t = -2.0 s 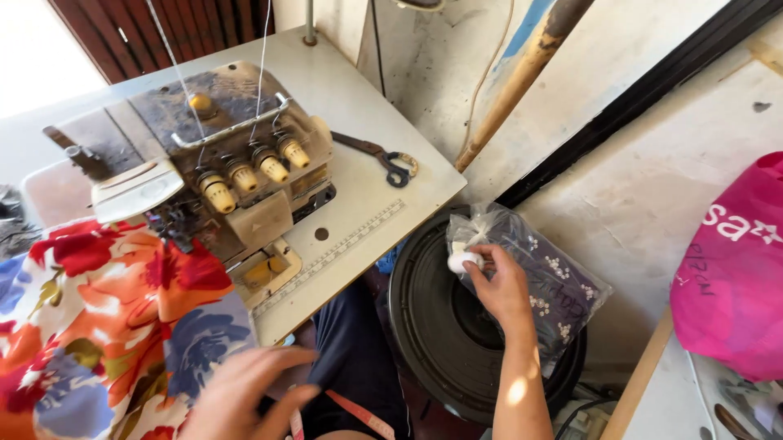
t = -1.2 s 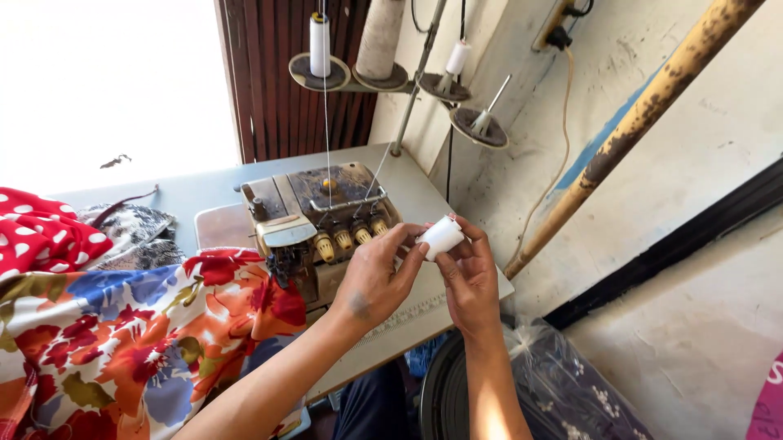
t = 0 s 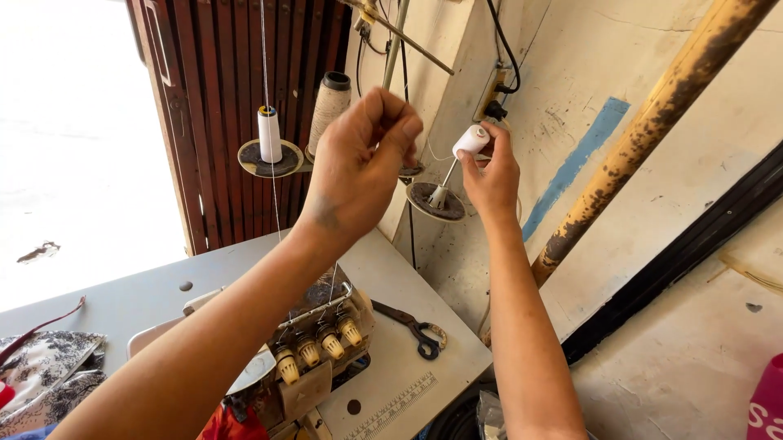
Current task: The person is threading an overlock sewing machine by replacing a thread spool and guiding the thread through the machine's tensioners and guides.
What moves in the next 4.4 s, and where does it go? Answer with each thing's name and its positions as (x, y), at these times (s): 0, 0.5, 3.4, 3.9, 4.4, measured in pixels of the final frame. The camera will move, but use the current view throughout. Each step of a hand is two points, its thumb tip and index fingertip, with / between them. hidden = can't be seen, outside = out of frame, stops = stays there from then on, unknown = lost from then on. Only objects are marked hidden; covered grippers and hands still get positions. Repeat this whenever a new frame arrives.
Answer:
white thread spool: (471, 142) (454, 159) (455, 171) stops
white thread strand: (438, 158) (421, 178) (448, 254) (464, 279) (479, 294)
left hand: (413, 124)/(412, 140) (401, 160)/(404, 179) unknown
right hand: (460, 154)/(481, 127) (446, 168)/(467, 147) (451, 304)/(462, 303) (481, 262)/(480, 264) (490, 262)/(485, 262)

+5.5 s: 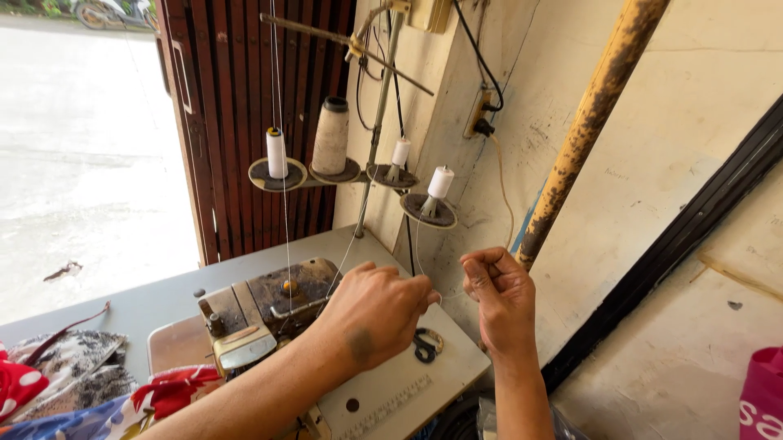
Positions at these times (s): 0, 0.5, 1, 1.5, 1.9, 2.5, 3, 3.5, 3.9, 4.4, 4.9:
white thread strand: (422, 271) (439, 298) (429, 298) (437, 296) (416, 255) (405, 279) (397, 296) (387, 284) (388, 279) (418, 225) (418, 226)
left hand: (435, 297)/(411, 312) (389, 319)/(431, 326) (437, 384)/(404, 350) (424, 317)/(414, 328) (412, 292)/(396, 324) (412, 318)/(398, 305) (385, 326)/(374, 314) (373, 314)/(371, 302) (412, 360)/(411, 331) (435, 272)/(434, 275) (410, 255)/(409, 264)
right hand: (470, 264)/(464, 264) (464, 279)/(460, 280) (465, 285)/(459, 285) (469, 310)/(465, 313) (435, 332)/(431, 336) (429, 349)/(428, 355) (415, 355)/(416, 357) (399, 359)/(398, 361) (414, 342)/(416, 344) (533, 306)/(513, 301) (457, 340)/(456, 327)

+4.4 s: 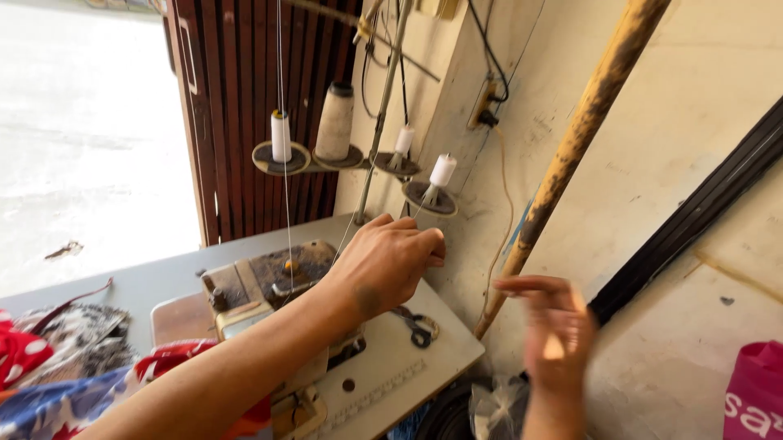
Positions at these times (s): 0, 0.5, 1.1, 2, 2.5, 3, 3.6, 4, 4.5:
white thread strand: (420, 209) (420, 211) (409, 232) (426, 229) (406, 253) (435, 218) (488, 186) (482, 110) (504, 140)
left hand: (435, 256)/(434, 258) (411, 239)/(409, 248) (405, 271)/(401, 241) (409, 270)/(409, 272) (369, 254)/(372, 256) (458, 183)/(457, 187) (468, 111)/(470, 120) (473, 107)/(481, 108) (484, 61)/(493, 55)
right hand: (530, 290)/(510, 286) (454, 325)/(454, 313) (402, 250)/(397, 260) (449, 233)/(437, 235) (455, 250)/(444, 252) (530, 158)/(520, 156) (488, 120)/(488, 120) (492, 117)/(485, 110) (529, 43)/(529, 45)

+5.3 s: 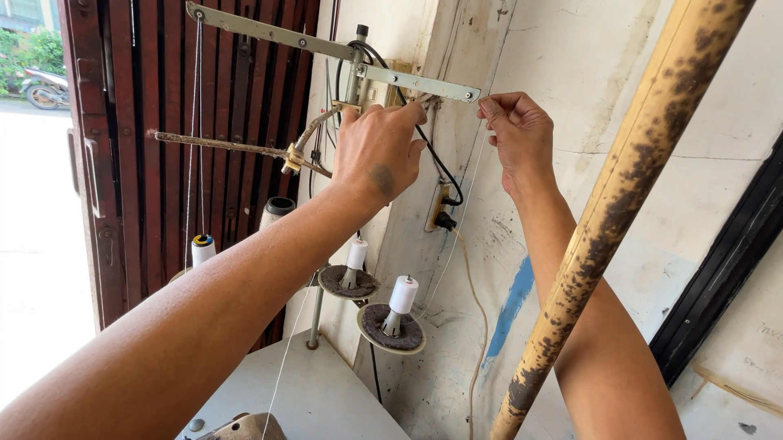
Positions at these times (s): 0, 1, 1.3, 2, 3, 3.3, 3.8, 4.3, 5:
white thread strand: (466, 202) (461, 192) (460, 189) (466, 208) (457, 282) (487, 277) (491, 199) (483, 117) (471, 106)
left hand: (415, 145)/(423, 123) (420, 132)/(429, 103) (415, 126)/(467, 75) (413, 119)/(464, 85) (445, 282)/(443, 289) (468, 237)/(465, 233) (444, 188)/(440, 183) (488, 110)/(477, 108) (475, 106)/(466, 89)
right hand: (485, 100)/(483, 101) (476, 96)/(476, 98) (473, 99)/(476, 103) (485, 111)/(485, 118) (456, 277)/(456, 284) (472, 235)/(474, 236) (490, 158)/(483, 158) (481, 116)/(476, 117) (482, 110)/(475, 114)

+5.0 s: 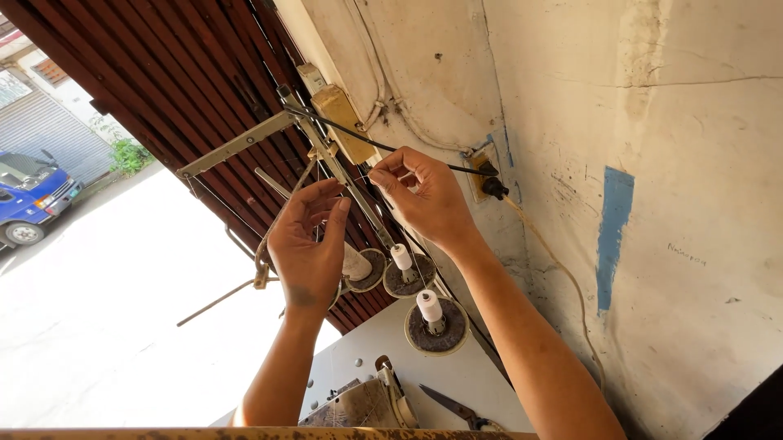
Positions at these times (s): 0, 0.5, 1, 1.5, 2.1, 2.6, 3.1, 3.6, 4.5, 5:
left hand: (345, 200)/(333, 182) (347, 201)/(333, 184) (347, 206)/(336, 188) (343, 207)/(331, 189) (340, 209)/(329, 191) (340, 210)/(328, 192) (341, 211)/(329, 192) (344, 216)/(331, 198) (348, 211)/(336, 190) (350, 189)/(346, 187)

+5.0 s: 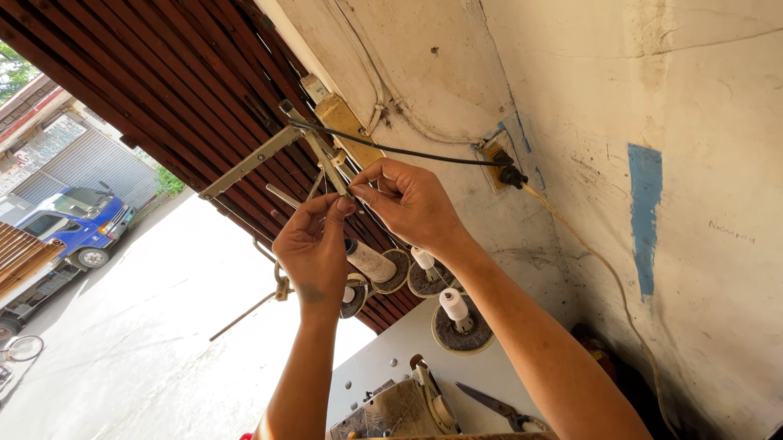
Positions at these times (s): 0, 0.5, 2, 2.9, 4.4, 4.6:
white thread strand: (346, 192) (327, 247) (362, 437) outside outside outside
left hand: (347, 198)/(343, 196) (309, 308)/(310, 304) outside outside outside outside
right hand: (361, 189)/(356, 184) (489, 252)/(476, 238) (389, 437)/(379, 425) outside outside outside

